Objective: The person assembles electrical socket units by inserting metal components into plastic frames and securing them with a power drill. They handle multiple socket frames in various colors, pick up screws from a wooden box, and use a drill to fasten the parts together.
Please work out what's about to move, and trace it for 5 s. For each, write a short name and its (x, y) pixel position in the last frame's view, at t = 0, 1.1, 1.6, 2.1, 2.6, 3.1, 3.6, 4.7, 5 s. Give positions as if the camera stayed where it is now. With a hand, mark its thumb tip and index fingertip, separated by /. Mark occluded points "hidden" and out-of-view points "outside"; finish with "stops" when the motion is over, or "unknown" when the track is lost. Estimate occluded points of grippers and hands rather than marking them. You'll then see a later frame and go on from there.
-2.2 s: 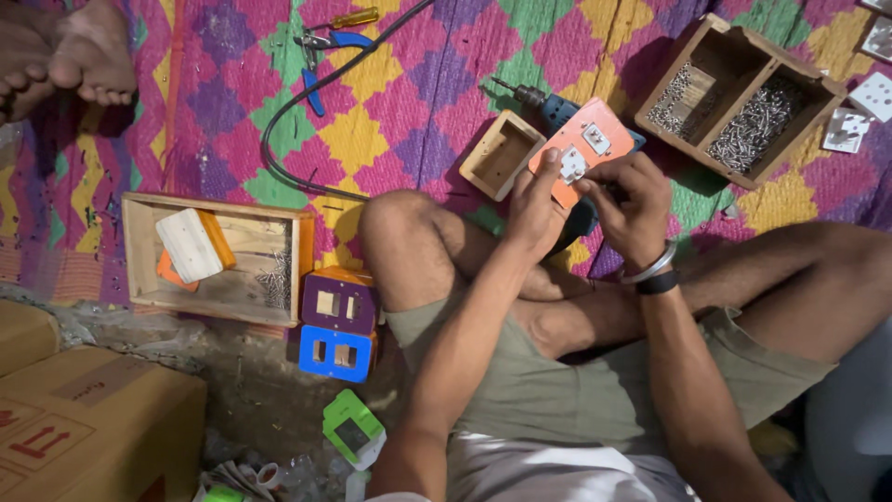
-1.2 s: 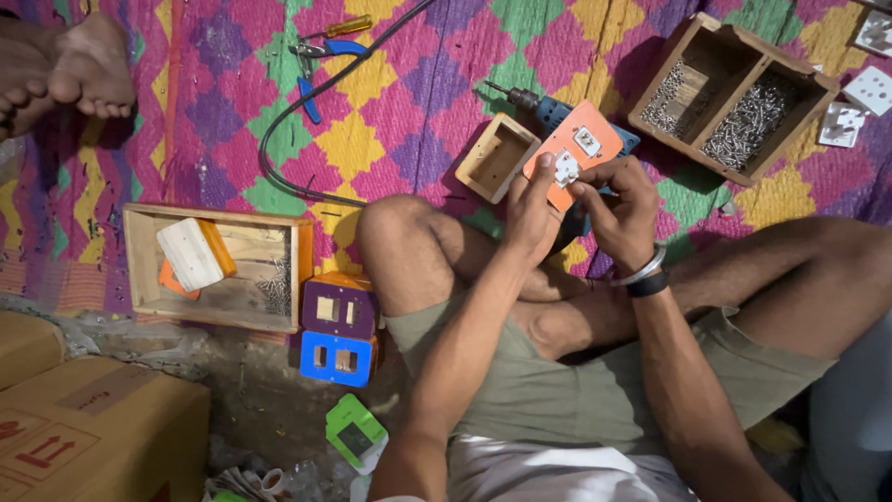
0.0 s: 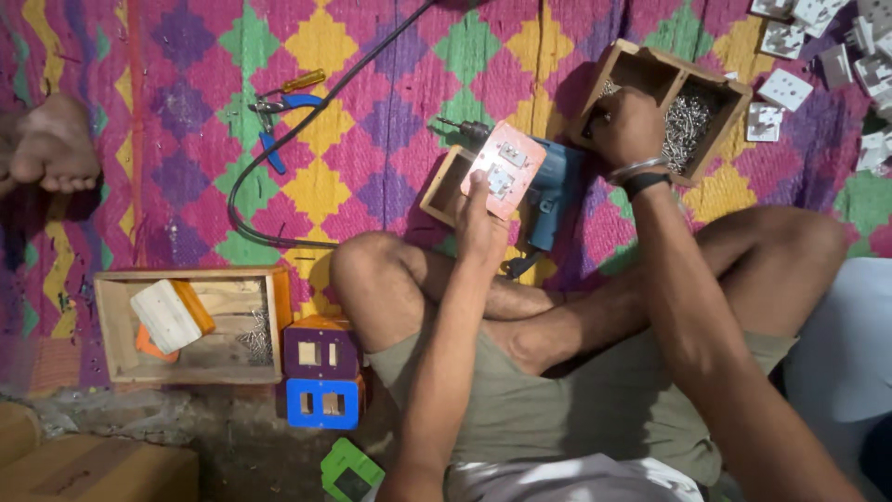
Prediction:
orange faceplate with switch and socket: (503, 167) (518, 173) (517, 169) (526, 167) (531, 169) (527, 170) (522, 168) (529, 169) (528, 164)
left hand: (477, 175)/(495, 159) (490, 177)/(510, 163) (486, 174)/(511, 159) (498, 177)/(522, 168) (504, 176)/(527, 173) (495, 176)/(521, 171) (492, 179)/(514, 168) (499, 177)/(522, 168) (499, 178)/(522, 167)
right hand: (603, 121)/(599, 114) (598, 127)/(601, 120) (573, 176)/(573, 172) (545, 191)/(542, 190) (542, 191)/(541, 192) (525, 201)/(540, 206) (531, 205)/(540, 197) (531, 197)/(543, 196) (534, 199)/(538, 190)

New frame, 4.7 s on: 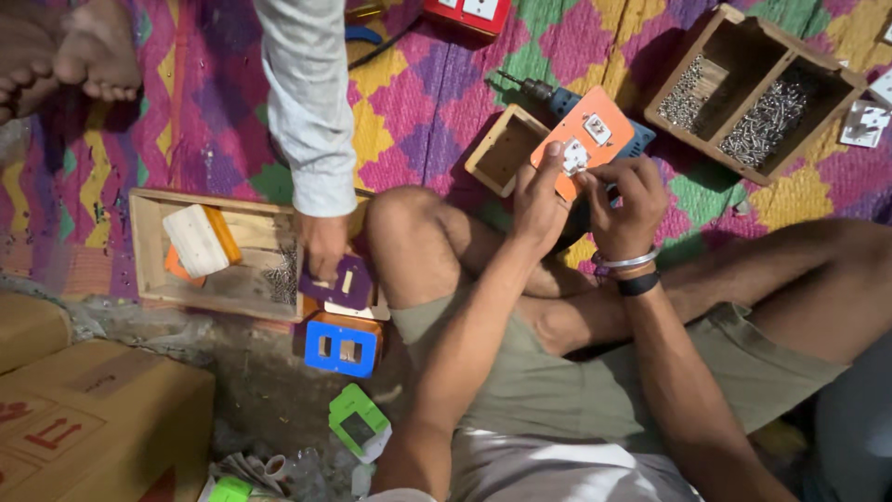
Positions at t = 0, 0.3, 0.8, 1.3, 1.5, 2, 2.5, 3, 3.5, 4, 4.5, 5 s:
orange faceplate with switch and socket: (584, 141) (585, 134) (583, 137) (573, 132) (577, 119) (589, 142) (591, 153) (593, 155) (598, 145) (621, 129) (622, 126) (622, 145)
left hand: (549, 146)/(575, 139) (549, 146)/(576, 137) (548, 141)/(569, 136) (542, 138)/(564, 130) (544, 125)/(557, 130) (543, 144)/(567, 133) (561, 167)/(577, 152) (578, 177)/(601, 144) (568, 176)/(588, 173) (579, 164)/(606, 142) (591, 161)/(605, 139) (600, 176)/(621, 130)
right hand: (582, 172)/(595, 173) (585, 174)/(592, 165) (580, 174)/(589, 164) (559, 205)/(566, 181) (562, 209)/(579, 172) (668, 112)/(682, 110) (685, 109)/(691, 110) (608, 164)/(614, 158) (609, 169)/(611, 149) (603, 156)/(618, 152) (632, 129)/(644, 122) (621, 148)/(649, 136)

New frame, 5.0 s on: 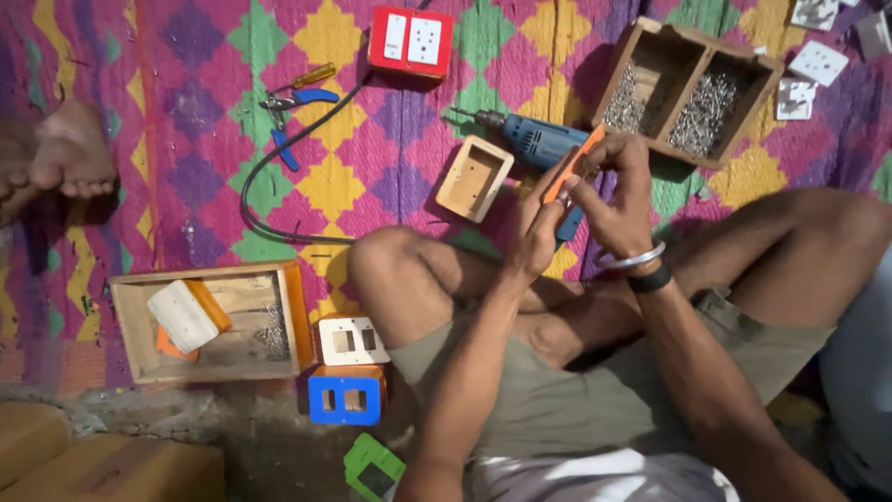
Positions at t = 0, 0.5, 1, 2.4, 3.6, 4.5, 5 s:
orange faceplate with switch and socket: (573, 165) (613, 166) (489, 168) outside (365, 10) stops
small wooden socket box with orange sides: (474, 180) (474, 180) (489, 177) outside (366, 22) stops
blue faceplate: (344, 400) (344, 400) (344, 400) (344, 400) hidden (346, 402) (404, 342)
small wooden socket box with orange sides: (350, 392) (350, 392) (350, 392) hidden hidden (359, 395) (430, 331)
left hand: (560, 195)/(573, 152) (589, 225)/(593, 153) (503, 198)/(453, 145) (432, 49)/(385, 5) (496, 129)/(457, 88) (338, 416)/(331, 368) (434, 360)/(405, 323)
right hand: (575, 168)/(598, 155) (649, 158)/(644, 152) (611, 166)/(607, 157) (602, 207)/(637, 192) (559, 211)/(620, 152) (577, 189)/(594, 174) (532, 302)/(505, 238)

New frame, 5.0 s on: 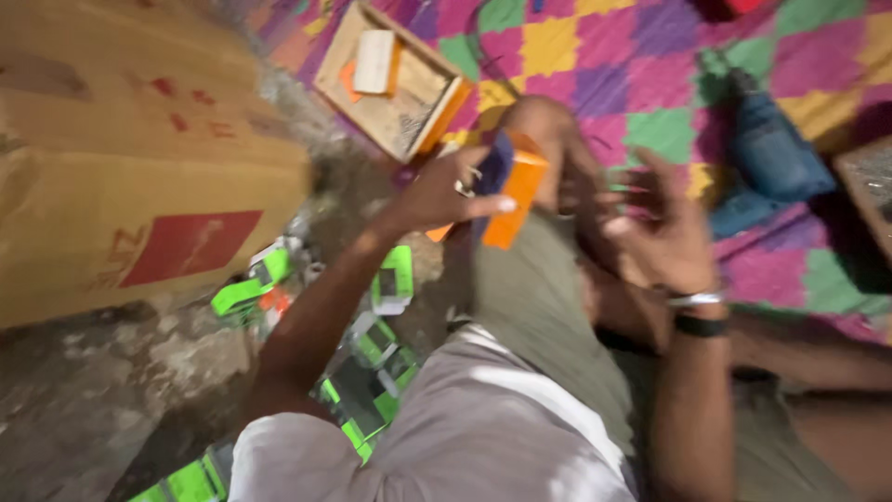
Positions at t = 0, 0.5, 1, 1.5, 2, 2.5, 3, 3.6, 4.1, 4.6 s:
blue faceplate: (491, 181) (571, 184) (632, 202) (663, 88) (650, 73) (639, 165) (691, 166) (720, 153) (707, 150) (696, 153)
small wooden socket box with orange sides: (514, 192) (592, 193) (647, 210) (649, 104) (620, 100) (607, 97) stops
white socket module: outside outside outside outside outside outside (720, 190) (704, 151) (686, 147) (677, 153)
left hand: (503, 209)/(500, 172) (588, 188)/(571, 132) (597, 205)/(692, 142) (643, 128)/(650, 58) (659, 112)/(650, 32) (641, 167)/(652, 140) (684, 131)/(690, 139) (690, 112)/(736, 126) (688, 116)/(729, 119) (681, 122)/(713, 117)
right hand: (615, 229)/(638, 159) (584, 197)/(618, 149) (680, 148)/(638, 149) (706, 159)/(780, 167) (813, 135)/outside outside (751, 214)/(755, 186) (722, 147)/(735, 124) outside outside

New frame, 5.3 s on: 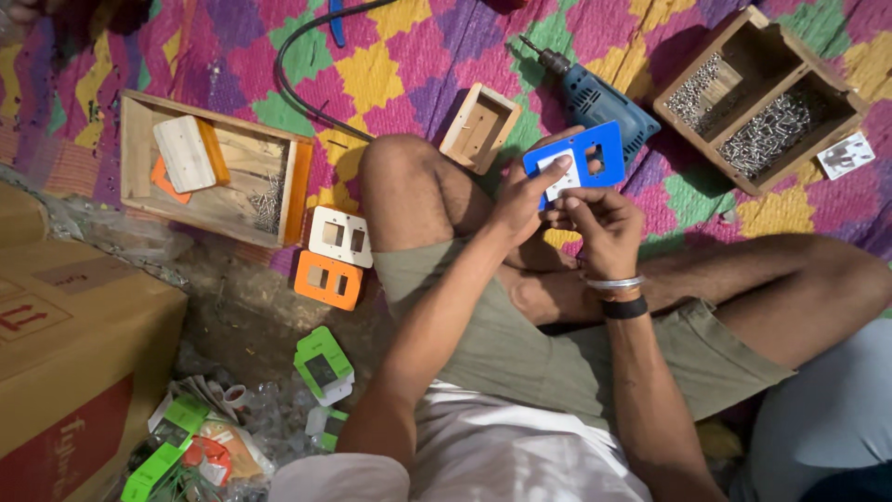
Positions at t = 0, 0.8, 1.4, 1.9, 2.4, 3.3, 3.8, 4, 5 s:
blue faceplate: (574, 166) (567, 162) (552, 181) (554, 175) (573, 172) (571, 170) (605, 162) (625, 166) (570, 123)
white socket module: (559, 173) (553, 167) (540, 186) (543, 181) (560, 177) (553, 176) (593, 165) (611, 168) (557, 133)
left hand: (569, 161)/(579, 131) (549, 150)/(565, 135) (545, 164)/(557, 148) (549, 164)/(560, 148) (545, 151)/(575, 143) (537, 141)/(575, 130) (572, 202)/(608, 177) (578, 184)/(604, 159) (547, 139)/(544, 128)
right hand: (574, 202)/(570, 197) (571, 192)/(584, 197) (714, 150)/(734, 152) (733, 146)/(743, 144) (588, 179)/(586, 170) (593, 172)/(629, 158) (652, 152)/(651, 133) (684, 134)/(664, 127) (631, 106)/(634, 102)

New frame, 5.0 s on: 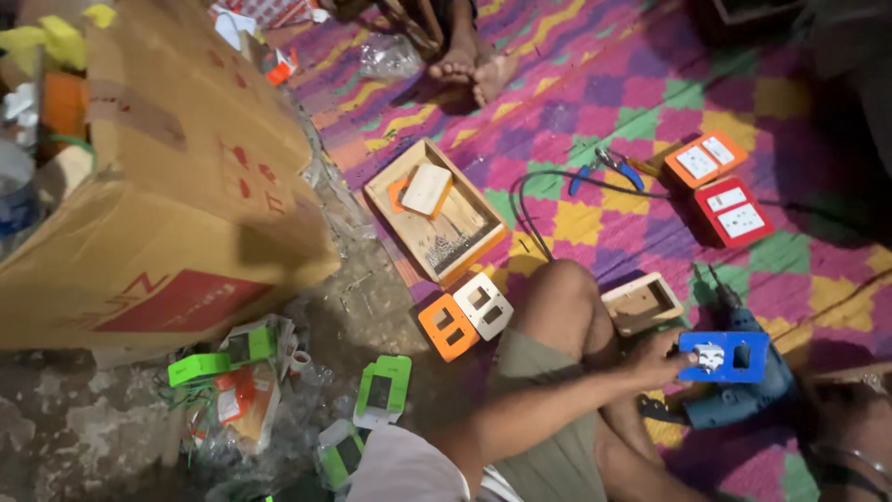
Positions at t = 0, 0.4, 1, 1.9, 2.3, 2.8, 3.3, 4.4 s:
blue faceplate: (723, 357) (749, 386) (725, 378) (740, 376) (737, 370) (743, 370) (735, 364) (734, 353)
white socket module: (708, 357) (732, 386) (710, 383) (725, 381) (723, 375) (728, 375) (720, 368) (726, 363)
left hand: (696, 356)/(696, 346) (722, 391)/(722, 374) (706, 397)/(704, 379) (711, 386)/(710, 370) (705, 383)/(706, 370) (705, 383)/(705, 369) (708, 378)/(708, 370) (705, 364)/(701, 339)
right hand: (782, 382)/(786, 381) (856, 427)/(861, 426) (748, 420)/(749, 419) (741, 400)/(744, 406) (738, 395)/(750, 395) (737, 397)/(748, 398) (726, 395)/(739, 396) (728, 349)/(751, 346)

